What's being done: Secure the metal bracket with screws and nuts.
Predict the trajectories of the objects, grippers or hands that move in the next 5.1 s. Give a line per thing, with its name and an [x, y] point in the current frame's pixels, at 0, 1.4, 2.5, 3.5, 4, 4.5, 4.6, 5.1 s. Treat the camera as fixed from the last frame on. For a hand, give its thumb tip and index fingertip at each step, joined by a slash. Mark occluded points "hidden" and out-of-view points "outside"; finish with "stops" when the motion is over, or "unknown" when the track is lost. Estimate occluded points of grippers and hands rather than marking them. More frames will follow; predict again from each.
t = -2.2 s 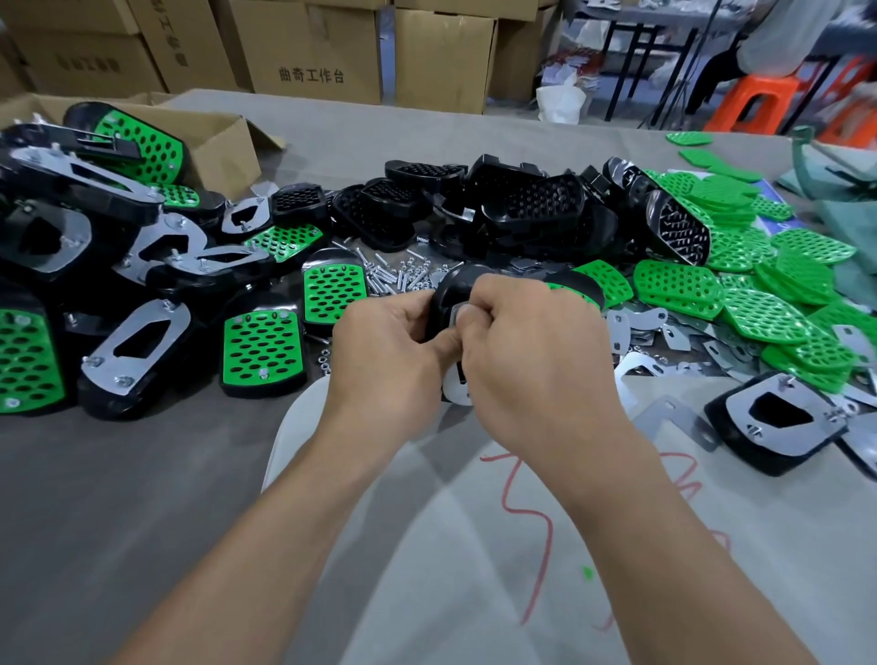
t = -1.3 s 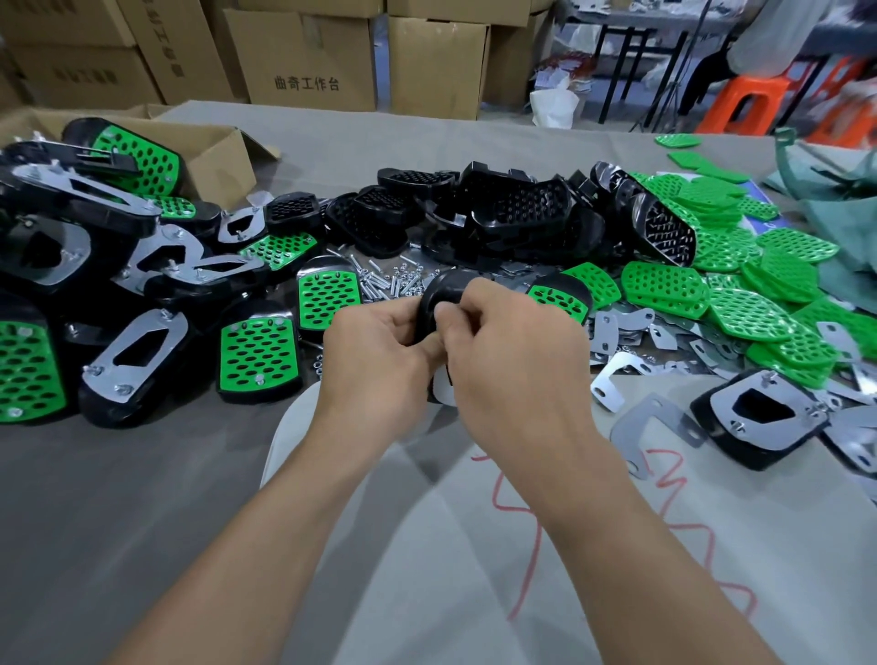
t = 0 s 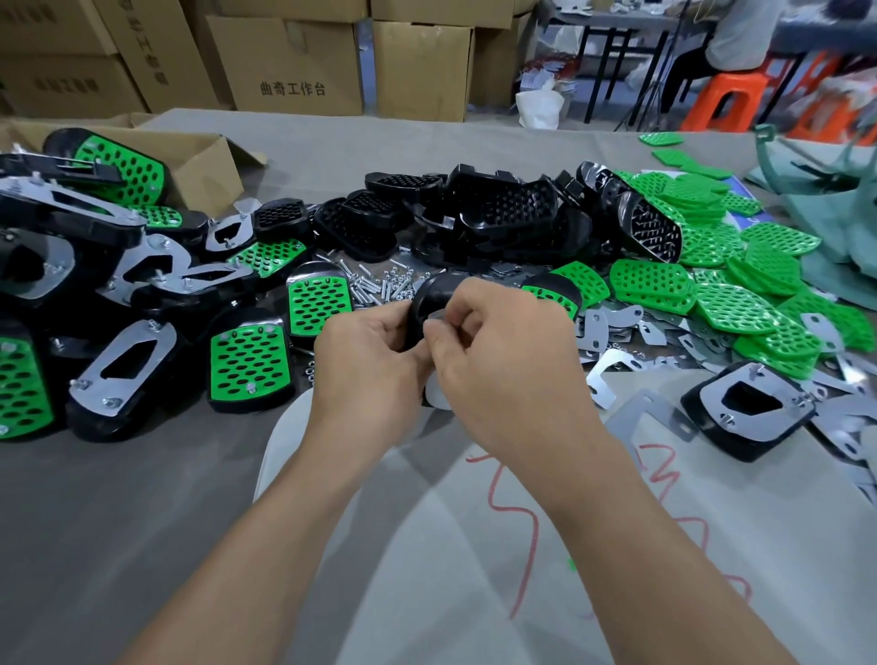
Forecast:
black pedal with silver metal bracket: [438, 329] [444, 342] [443, 343] [443, 314] [445, 318] [438, 313] [432, 316] [329, 295]
left hand: [455, 329]/[455, 328] [447, 333]/[453, 314] [444, 336]/[453, 311] [462, 329]/[454, 335] [467, 332]/[454, 358] [457, 326]/[437, 351] [449, 329]/[439, 330] [314, 280]/[327, 269]
right hand: [432, 314]/[452, 337] [470, 313]/[439, 316] [470, 329]/[436, 330] [454, 301]/[456, 330] [460, 309]/[468, 340] [455, 302]/[455, 335] [456, 295]/[457, 339] [406, 328]/[412, 337]

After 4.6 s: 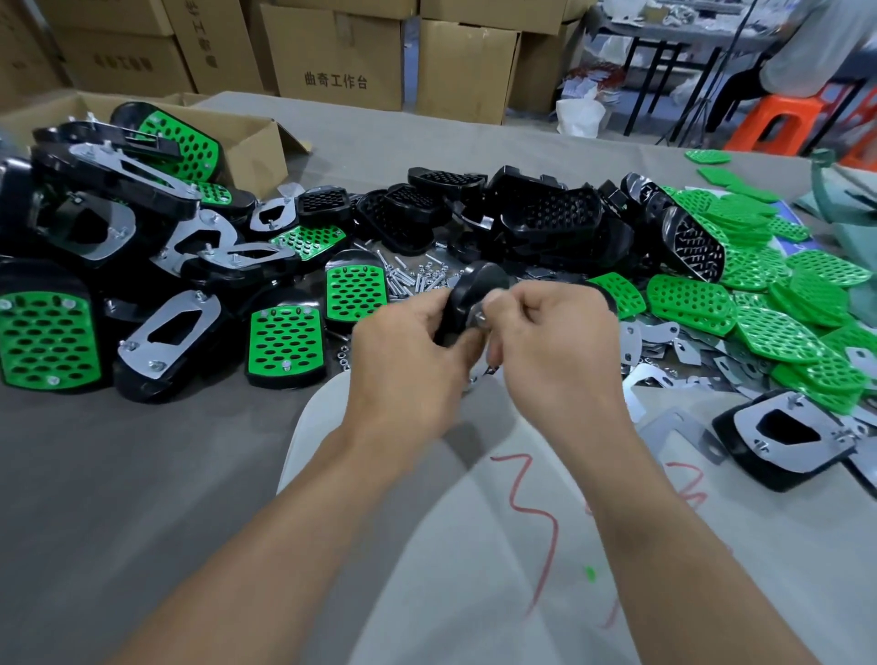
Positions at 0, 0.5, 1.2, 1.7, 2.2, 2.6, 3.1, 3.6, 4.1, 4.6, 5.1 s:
black pedal with silver metal bracket: [470, 313] [371, 283] [439, 305] [449, 297] [456, 312] [453, 322] [463, 322] [452, 325] [451, 322] [455, 330] [463, 326]
left hand: [486, 327]/[475, 327] [357, 267]/[372, 257] [429, 290]/[425, 263] [420, 286]/[422, 276] [427, 301]/[429, 299] [419, 309]/[427, 307] [429, 317]/[439, 294] [416, 309]/[429, 269] [412, 307]/[423, 253] [424, 311]/[433, 239] [433, 314]/[433, 258]
right hand: [496, 293]/[493, 337] [439, 323]/[444, 331] [445, 321]/[431, 290] [455, 315]/[447, 290] [462, 322]/[453, 306] [456, 330]/[448, 309] [465, 329]/[463, 318] [450, 338]/[456, 329] [450, 340]/[437, 312] [453, 345]/[449, 325] [466, 336]/[451, 305]

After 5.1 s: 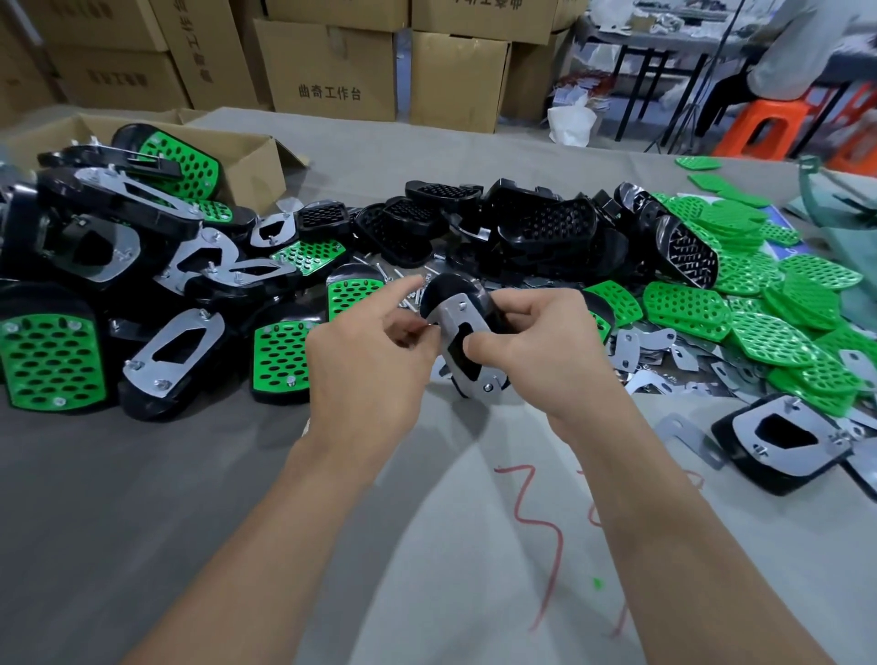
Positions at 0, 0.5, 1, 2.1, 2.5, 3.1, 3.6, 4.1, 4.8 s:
black pedal with silver metal bracket: [465, 339] [465, 339] [466, 333] [419, 270] [383, 267] [401, 280] [412, 296] [413, 290] [418, 286]
left hand: [435, 327]/[433, 273] [427, 327]/[436, 284] [425, 319]/[425, 276] [392, 303]/[412, 294] [365, 287]/[401, 271] [421, 349]/[409, 296] [432, 357]/[438, 311] [432, 363]/[418, 313] [433, 355]/[448, 316]
right hand: [467, 348]/[452, 319] [467, 351]/[456, 329] [470, 348]/[459, 328] [477, 308]/[451, 299] [430, 361]/[420, 363] [490, 314]/[479, 292] [475, 312]/[459, 295] [459, 327]/[444, 311] [472, 305]/[463, 290]

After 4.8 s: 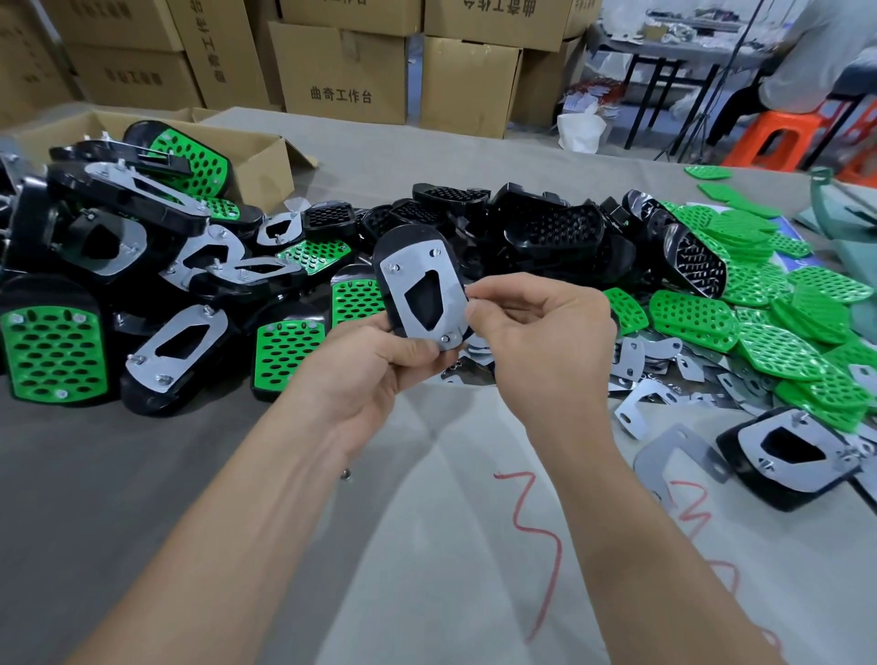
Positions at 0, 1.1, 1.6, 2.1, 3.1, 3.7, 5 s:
black pedal with silver metal bracket: [422, 288] [412, 285] [414, 292] [419, 298] [410, 298] [434, 303] [426, 291]
left hand: [436, 357]/[452, 319] [426, 376]/[440, 328] [425, 377]/[437, 334] [416, 391]/[445, 337] [421, 368]/[425, 341] [435, 388]/[454, 345] [430, 377]/[442, 334]
right hand: [476, 308]/[468, 293] [441, 350]/[432, 354] [443, 354]/[434, 357] [425, 350]/[441, 367] [463, 344]/[431, 353] [451, 356]/[466, 380] [446, 334]/[445, 348]

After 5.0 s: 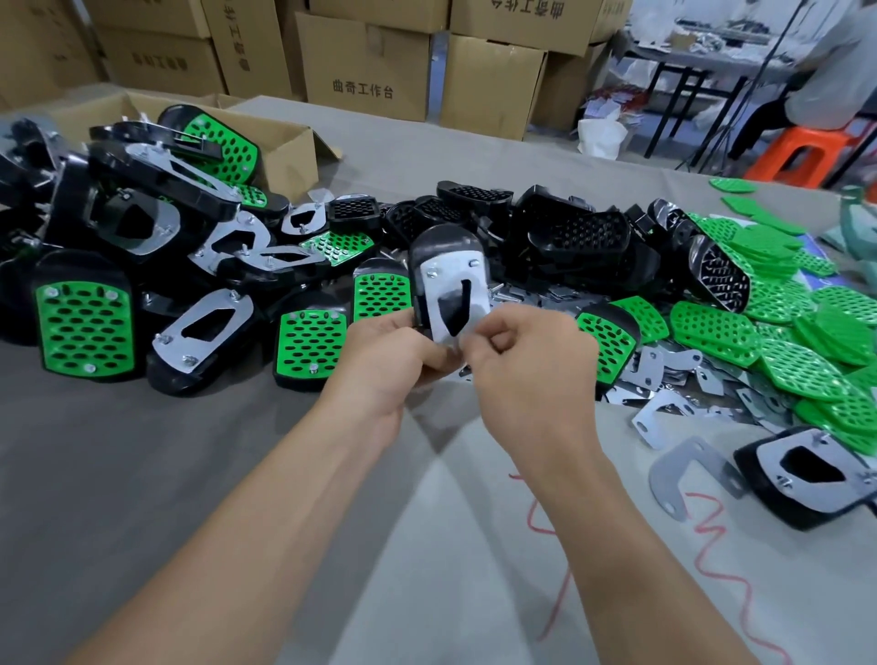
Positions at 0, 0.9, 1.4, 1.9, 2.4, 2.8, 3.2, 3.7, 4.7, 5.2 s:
black pedal with silver metal bracket: [451, 288] [467, 291] [458, 290] [459, 286] [457, 284] [459, 286] [460, 287] [469, 293] [481, 295] [478, 287]
left hand: [450, 374]/[464, 332] [469, 354]/[483, 310] [463, 350]/[466, 309] [464, 342]/[468, 317] [465, 343]/[460, 317] [471, 341]/[463, 312] [473, 346]/[464, 310] [487, 350]/[473, 319] [474, 362]/[486, 325] [477, 343]/[480, 311]
right hand: [469, 332]/[468, 346] [488, 308]/[484, 310] [545, 290]/[535, 295] [493, 336]/[487, 323] [486, 341]/[478, 328] [486, 338]/[479, 336] [480, 334]/[478, 351] [495, 347]/[488, 339] [489, 349]/[501, 391] [488, 335]/[498, 374]

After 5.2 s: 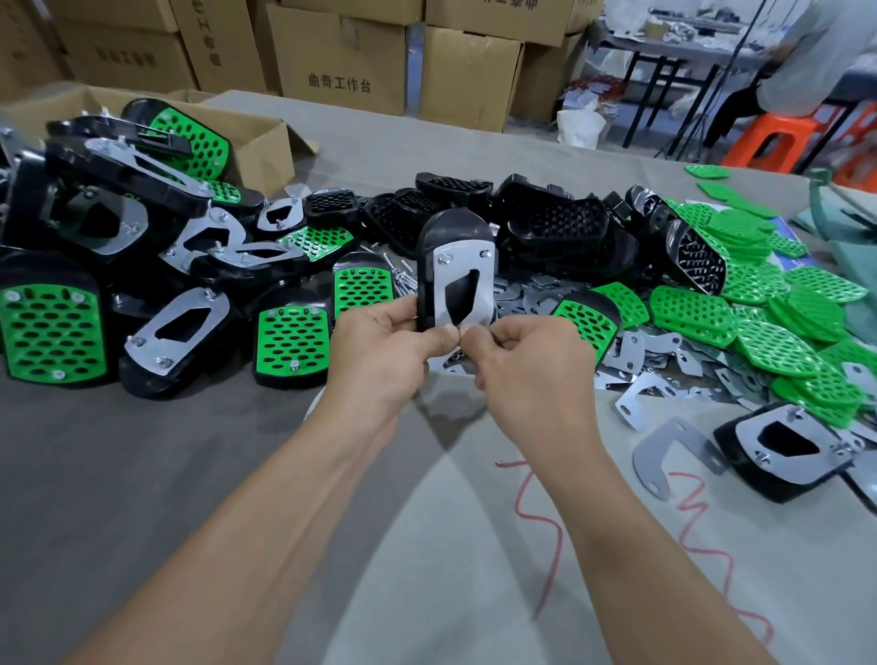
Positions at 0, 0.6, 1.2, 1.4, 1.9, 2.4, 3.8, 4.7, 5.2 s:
black pedal with silver metal bracket: [458, 277] [452, 275] [454, 273] [454, 272] [456, 276] [453, 271] [436, 266] [503, 300] [527, 290]
left hand: [459, 333]/[460, 301] [456, 336]/[459, 309] [459, 336]/[461, 305] [460, 337]/[463, 300] [457, 340]/[461, 297] [457, 333]/[459, 290] [448, 322]/[450, 299] [488, 310]/[463, 303] [467, 306]/[460, 302]
right hand: [470, 324]/[480, 364] [466, 327]/[466, 337] [464, 317]/[477, 336] [473, 315]/[475, 342] [475, 340]/[475, 354] [466, 323]/[478, 351] [485, 301]/[495, 317] [495, 326]/[479, 337] [492, 335]/[492, 335]

